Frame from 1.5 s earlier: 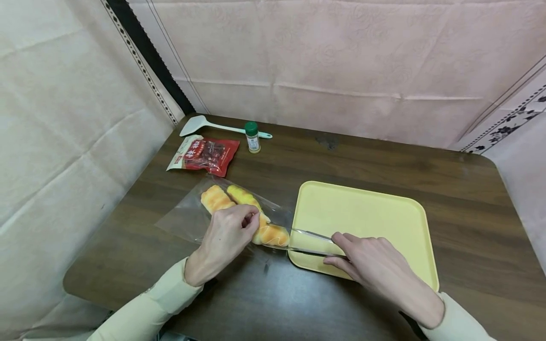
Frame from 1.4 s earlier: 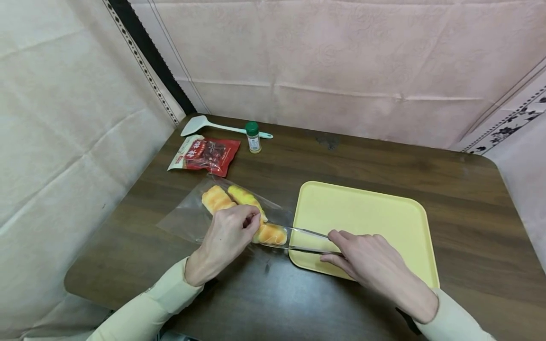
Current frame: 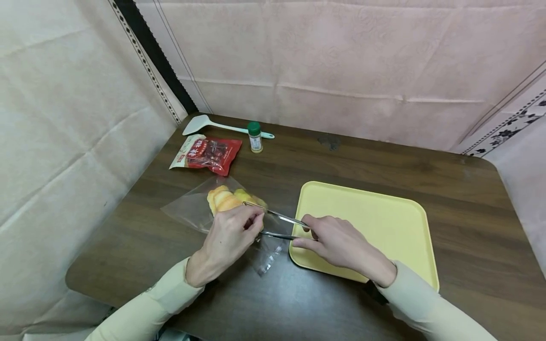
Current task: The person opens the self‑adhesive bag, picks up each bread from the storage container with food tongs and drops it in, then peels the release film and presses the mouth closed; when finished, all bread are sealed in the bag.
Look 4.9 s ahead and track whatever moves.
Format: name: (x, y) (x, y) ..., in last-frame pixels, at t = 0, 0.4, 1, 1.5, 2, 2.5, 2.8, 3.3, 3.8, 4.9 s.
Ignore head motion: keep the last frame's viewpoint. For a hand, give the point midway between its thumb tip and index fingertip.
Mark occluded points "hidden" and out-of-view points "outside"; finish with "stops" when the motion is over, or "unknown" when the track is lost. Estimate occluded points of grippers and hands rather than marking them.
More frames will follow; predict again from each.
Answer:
metal food tongs: (278, 225) (274, 226) (272, 229) (273, 229) (289, 235) (365, 243) (421, 243) (473, 243) (485, 251) (469, 251)
striped croissant bread: (227, 203) (221, 207) (205, 216) stops
right hand: (300, 241) (290, 240) (273, 238) (278, 239) (312, 254) (368, 269) (416, 273) (476, 266) (493, 269) (473, 274)

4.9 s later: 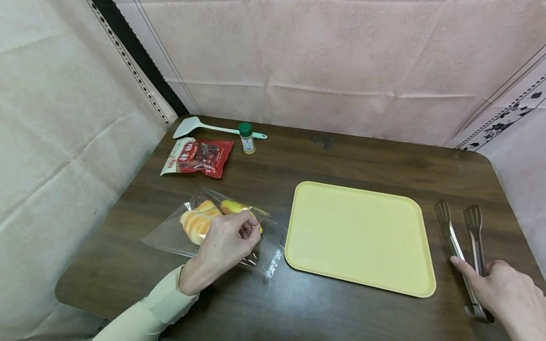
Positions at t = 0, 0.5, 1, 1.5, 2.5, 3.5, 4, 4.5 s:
clear self-adhesive plastic bag: (208, 228) (208, 228) (207, 228) (207, 228) (205, 222) (227, 234) (226, 235) (218, 232)
striped croissant bread: (195, 224) (195, 224) (195, 224) (195, 224) (195, 224) (195, 224) (195, 224) (203, 237)
rectangular golden bread: (208, 208) (208, 208) (208, 208) (208, 208) (208, 208) (208, 208) (208, 208) (215, 220)
yellow bread with orange stripes: (235, 207) (235, 207) (235, 207) (235, 207) (235, 207) (235, 207) (235, 207) (230, 218)
left hand: (254, 230) (255, 229) (254, 228) (254, 227) (250, 227) (276, 219) (272, 222) (259, 200)
right hand: (469, 271) (414, 247) (278, 268) (242, 274) (244, 265) (242, 272) (239, 274) (246, 266)

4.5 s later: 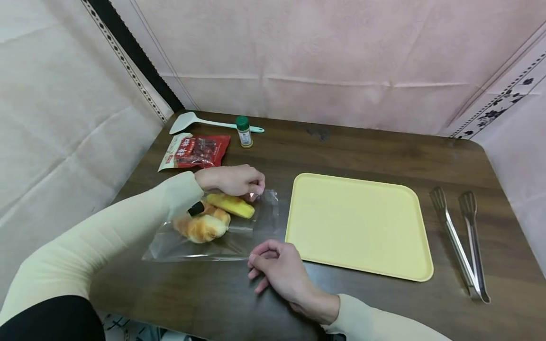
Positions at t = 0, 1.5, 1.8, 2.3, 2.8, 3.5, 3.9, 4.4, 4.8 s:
clear self-adhesive plastic bag: (218, 225) (233, 197) (236, 195) (234, 190) (237, 189) (239, 190) (240, 189) (236, 199) (237, 199)
striped croissant bread: (203, 229) (243, 221) (247, 217) (246, 206) (247, 207) (249, 207) (248, 206) (246, 211) (246, 210)
rectangular golden bread: (214, 213) (225, 213) (229, 209) (231, 202) (233, 202) (236, 203) (236, 203) hidden hidden
yellow bread with orange stripes: (231, 205) (196, 200) (198, 197) (192, 196) (196, 197) (199, 200) (197, 198) (201, 193) (201, 190)
left hand: (258, 193) (188, 164) (186, 165) (179, 170) (189, 164) (194, 164) (201, 163) (217, 165) (225, 165)
right hand: (247, 257) (280, 186) (285, 175) (285, 171) (288, 174) (297, 168) (299, 155) (222, 164) (227, 157)

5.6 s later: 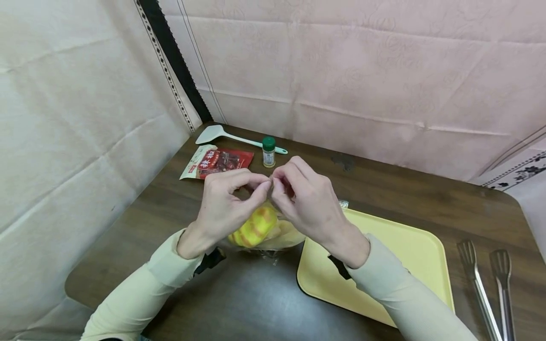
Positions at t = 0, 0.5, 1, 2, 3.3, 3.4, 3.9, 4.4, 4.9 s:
thin release film strip: hidden (276, 181) (276, 181) (279, 185) (297, 188) (298, 188) (304, 191) (311, 192) (322, 195)
left hand: (268, 185) (265, 183) (266, 183) (265, 184) (262, 181) (262, 181) (261, 179) stops
right hand: (276, 181) (286, 180) (276, 187) (287, 188) (307, 194) (308, 195) (317, 198) (323, 200) (333, 203)

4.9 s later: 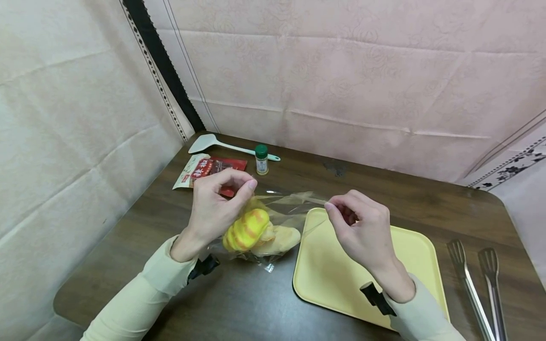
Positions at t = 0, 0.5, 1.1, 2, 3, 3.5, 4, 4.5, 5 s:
thin release film strip: (314, 200) (325, 204) (341, 209) (374, 217) (386, 223) (385, 223) (391, 228) (401, 234) (413, 238)
left hand: (252, 185) (251, 184) (250, 183) (247, 180) (236, 176) (231, 174) stops
right hand: (325, 207) (337, 210) (350, 214) (374, 218) (386, 221) (390, 223) (400, 227) (412, 233) (418, 238)

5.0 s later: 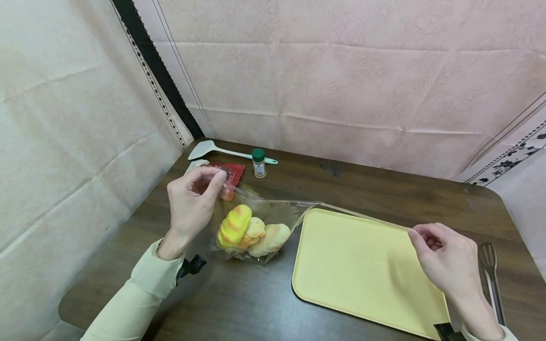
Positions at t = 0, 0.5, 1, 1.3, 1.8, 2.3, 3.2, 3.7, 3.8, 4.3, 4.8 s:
clear self-adhesive plastic bag: (258, 222) (257, 218) (257, 217) (257, 216) (253, 216) (252, 216) (266, 214) (265, 215) (265, 214) (268, 213) (265, 217)
yellow bread with orange stripes: (235, 225) (233, 225) (234, 224) (233, 223) (231, 223) (232, 220) (263, 202) (261, 203) (260, 203) (250, 206) (244, 215)
thin release film strip: (364, 216) (359, 248) (377, 259) stops
left hand: (223, 175) (220, 174) (218, 174) (219, 174) (215, 174) (213, 172) (262, 171) (277, 173) (277, 175) (254, 170) (235, 177)
right hand: (411, 234) (399, 246) (399, 231) (345, 225) (295, 203) (295, 197) (298, 203) (295, 205) (295, 206) (307, 207) (315, 204)

